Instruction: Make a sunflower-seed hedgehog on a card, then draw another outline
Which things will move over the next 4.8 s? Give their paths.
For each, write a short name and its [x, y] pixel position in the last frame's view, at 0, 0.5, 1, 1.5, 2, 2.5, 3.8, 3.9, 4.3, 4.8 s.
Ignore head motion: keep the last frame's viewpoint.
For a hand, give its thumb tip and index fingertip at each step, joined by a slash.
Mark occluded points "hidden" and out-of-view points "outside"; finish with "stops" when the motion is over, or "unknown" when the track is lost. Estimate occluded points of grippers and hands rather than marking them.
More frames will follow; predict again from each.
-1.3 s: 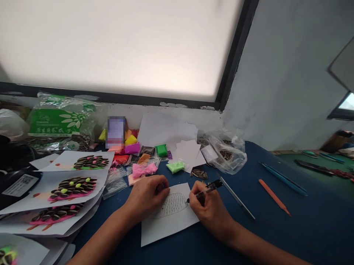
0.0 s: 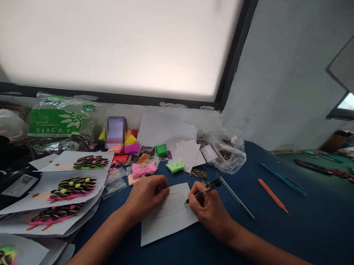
black marker pen: [204, 191] [206, 191] [205, 190] [206, 188] [200, 178] [200, 180] [195, 203] stops
right hand: [189, 194]/[194, 202] [190, 193]/[195, 201] [190, 193]/[195, 200] [192, 189]/[199, 201] [193, 188]/[202, 196] [194, 189]/[204, 195] [178, 206]/[179, 214] [178, 206]/[180, 215] [180, 203]/[184, 213] [179, 204]/[181, 215]

